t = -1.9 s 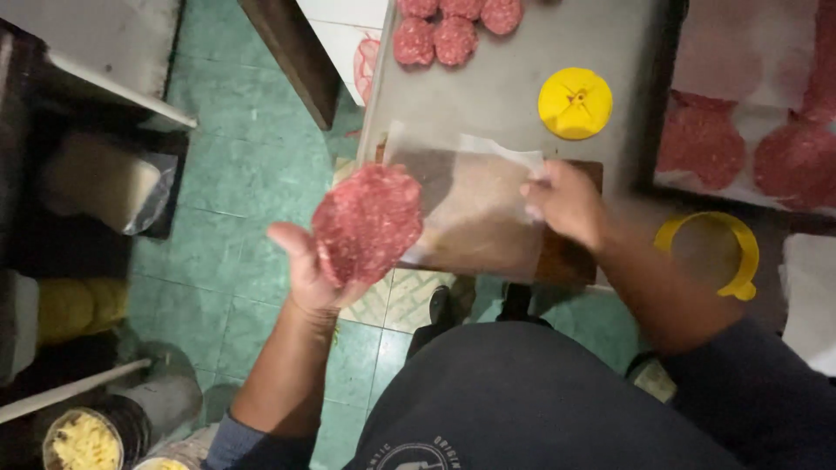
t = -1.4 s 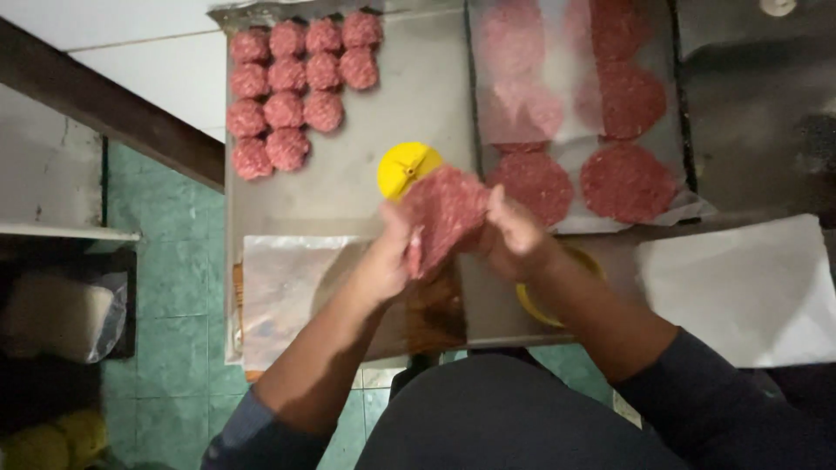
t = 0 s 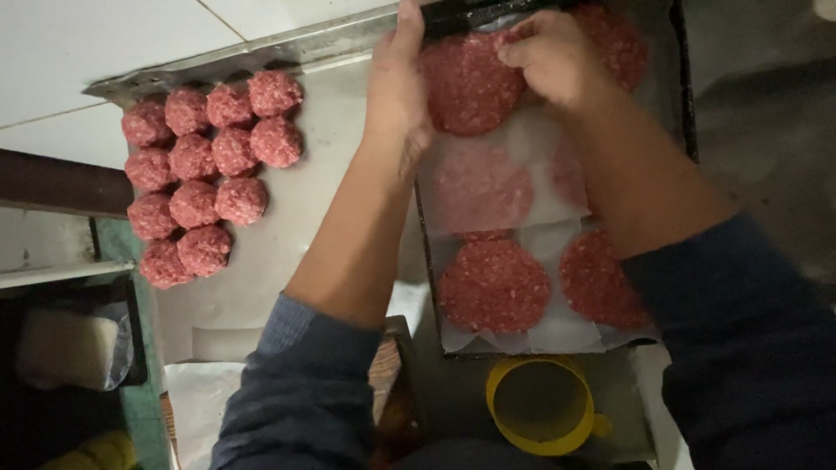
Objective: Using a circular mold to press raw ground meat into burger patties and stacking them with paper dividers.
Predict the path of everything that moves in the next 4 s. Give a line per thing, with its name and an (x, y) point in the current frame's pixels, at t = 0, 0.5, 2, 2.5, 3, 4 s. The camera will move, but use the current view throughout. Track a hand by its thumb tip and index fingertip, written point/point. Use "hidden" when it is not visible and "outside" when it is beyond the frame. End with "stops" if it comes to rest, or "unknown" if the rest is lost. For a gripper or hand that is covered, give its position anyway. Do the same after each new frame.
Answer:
raw burger patty: (470, 82) (425, 130) stops
translucent paper sheet: (209, 411) (209, 411) (477, 264) (524, 137) (604, 183) (557, 135)
left hand: (401, 8)/(430, 12) (319, 373)/(302, 329) (324, 357)/(286, 311) (355, 430)/(324, 389) (463, 251)/(432, 196) (510, 211)/(469, 167)
right hand: (504, 52)/(507, 37) (513, 68)/(517, 46) (554, 221)/(553, 208) (595, 65)/(603, 56) (623, 75)/(620, 92) (554, 38)/(556, 29)

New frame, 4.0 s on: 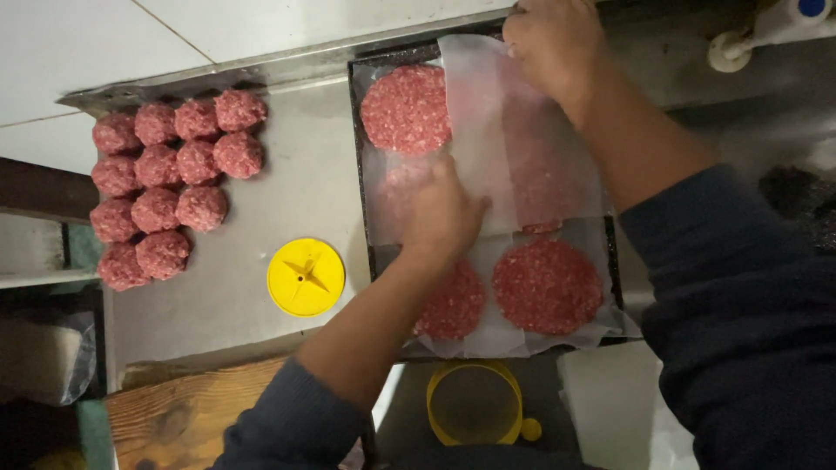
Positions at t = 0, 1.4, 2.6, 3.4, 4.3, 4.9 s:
translucent paper sheet: (522, 131) (489, 166) stops
translucent paper sheet: hidden hidden (719, 453) (637, 460) (477, 272) (487, 301)
translucent paper sheet: hidden hidden hidden hidden (820, 366) outside
left hand: (483, 201)/(444, 163) (373, 442)/(372, 400) (626, 421)/(640, 410) (627, 423)/(618, 414) (422, 240)/(419, 251) (446, 290)/(420, 260)
right hand: (515, 45)/(516, 37) (672, 430)/(652, 416) (724, 459)/(668, 461) (689, 422)/(657, 400) outside/(820, 435) outside

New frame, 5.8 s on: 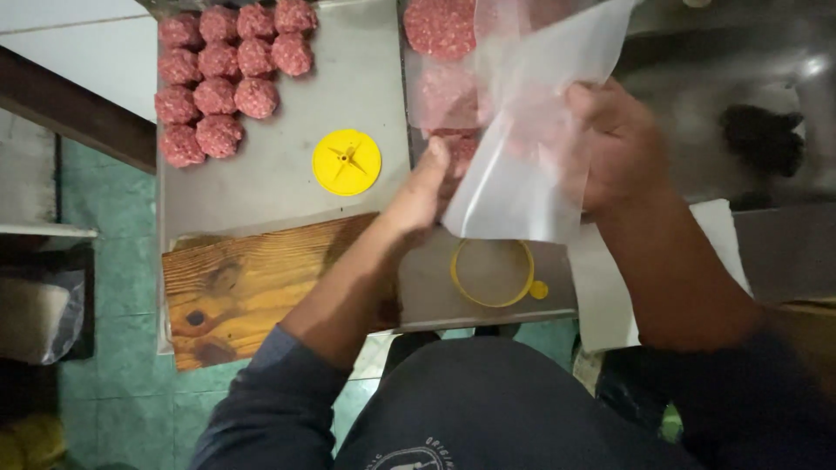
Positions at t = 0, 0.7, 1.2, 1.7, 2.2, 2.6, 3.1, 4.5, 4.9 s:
translucent paper sheet: hidden (567, 112) (567, 112) (549, 127) (548, 126) (565, 140) (556, 164) stops
translucent paper sheet: (536, 131) (475, 133) (458, 151) stops
translucent paper sheet: hidden hidden hidden hidden hidden hidden hidden (679, 267) (695, 278)
left hand: (435, 137)/(466, 134) (422, 154)/(393, 121) (420, 172)/(377, 124) (511, 236)/(521, 192) (530, 211)/(531, 192) (557, 223)/(557, 209) (504, 207)/(495, 146) (643, 327)/(637, 314) (653, 293)/(647, 285)
right hand: (579, 96)/(547, 74) (524, 126)/(527, 124) (565, 126)/(590, 98) (596, 191)/(625, 169) (594, 166)/(595, 165) (612, 156)/(627, 138) (538, 182)/(541, 135) (680, 327)/(656, 329) (671, 354)/(680, 337)

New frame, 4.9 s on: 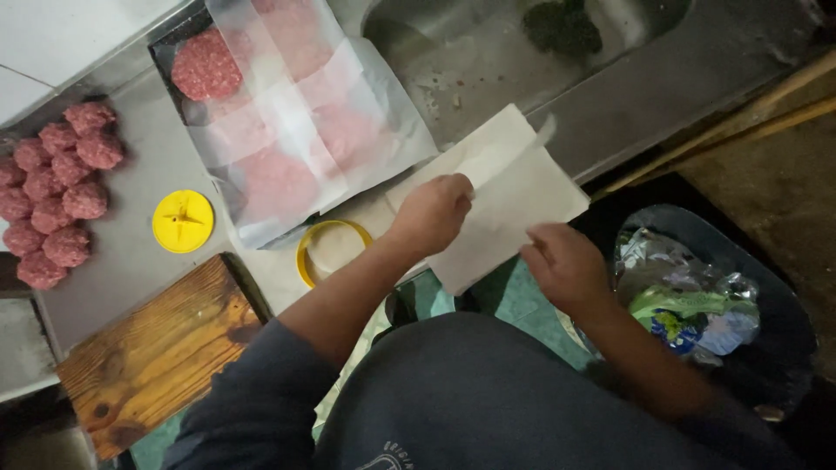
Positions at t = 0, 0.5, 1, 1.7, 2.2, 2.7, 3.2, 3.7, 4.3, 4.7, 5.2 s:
translucent paper sheet: (477, 176) (327, 256) (149, 387) (181, 368) (154, 380) stops
ground meat ball: (40, 269) (40, 269) (40, 269) (44, 275) (107, 346) (154, 400) stops
left hand: (468, 205)/(465, 200) (290, 272)/(289, 263) (112, 359)/(100, 355) (48, 296)/outside (83, 367)/(55, 363) (159, 397)/(94, 359) (449, 322)/(454, 296) (468, 300)/(458, 277) (454, 304)/(457, 293) (462, 290)/(459, 275) (471, 286)/(458, 279)
right hand: (521, 251)/(529, 232) (426, 227)/(419, 165) (189, 354)/(179, 308) (230, 323)/(234, 266) (215, 311)/(219, 256) (358, 356)/(356, 333) (483, 278)/(480, 266) (495, 274)/(488, 268) (496, 281)/(490, 279) stops

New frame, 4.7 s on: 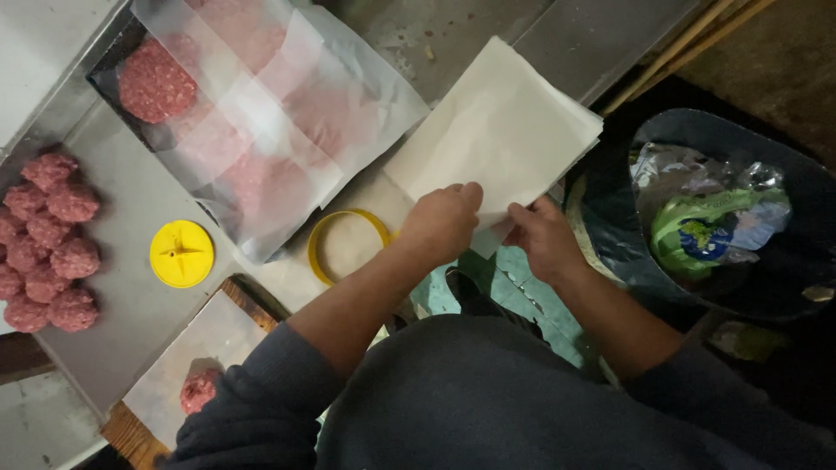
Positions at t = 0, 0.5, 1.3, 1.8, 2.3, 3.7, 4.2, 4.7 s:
translucent paper sheet: (494, 134) (491, 142) (357, 268) (205, 399) (189, 367) (184, 393) stops
yellow press disc: (182, 253) (182, 253) (182, 253) (182, 253) (182, 253) (148, 276) outside outside
yellow ring mold: (349, 248) (349, 248) (349, 248) (349, 248) (349, 248) (337, 252) (175, 388) (173, 386)
left hand: (474, 222)/(467, 207) (482, 215)/(467, 212) (253, 375)/(240, 377) (91, 465)/(77, 464) (120, 431)/(79, 430) (149, 273)/(149, 264) outside outside
right hand: (514, 204)/(507, 201) (511, 207)/(506, 200) (412, 242)/(400, 227) (135, 378)/(113, 364) (163, 448)/(116, 419) (354, 300)/(357, 264) (202, 395)/(181, 379) (198, 412)/(141, 362)

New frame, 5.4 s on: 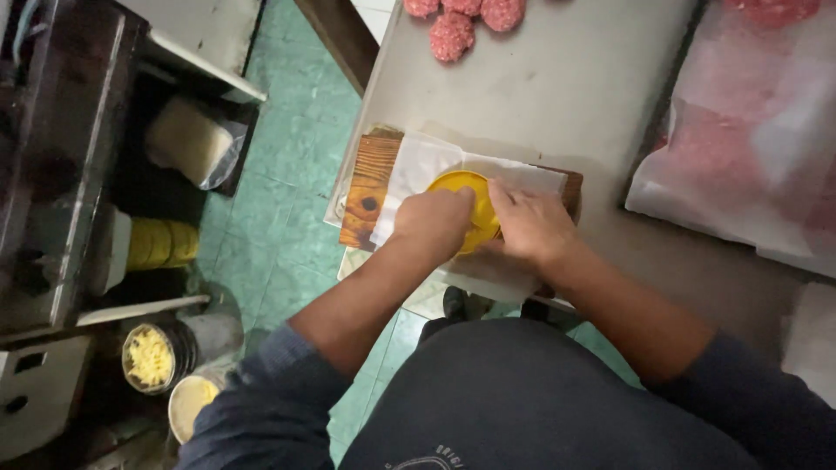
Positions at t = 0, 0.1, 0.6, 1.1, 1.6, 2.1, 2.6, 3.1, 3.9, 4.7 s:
yellow press disc: (462, 209) (460, 213) (470, 216) (471, 222) (469, 219) (461, 218) (468, 213) (479, 209) (480, 218) (478, 229)
yellow ring mold: (464, 211) (462, 215) (477, 216) (477, 225) (473, 221) (464, 222) (468, 215) (479, 212) (479, 219) (556, 108)
left hand: (468, 223)/(458, 208) (472, 230)/(463, 217) (475, 231)/(472, 226) (480, 241)/(474, 231) (477, 233)/(473, 227) (489, 228)/(487, 228) (471, 223)/(468, 219) (483, 229)/(478, 220) (465, 207)/(437, 189) (474, 238)/(470, 228)
right hand: (483, 245)/(496, 182) (484, 229)/(498, 200) (502, 239)/(506, 189) (525, 249)/(511, 200) (501, 240)/(502, 195) (508, 246)/(505, 201) (504, 237)/(501, 183) (522, 229)/(508, 183) (510, 248)/(518, 226) (538, 217)/(560, 171)

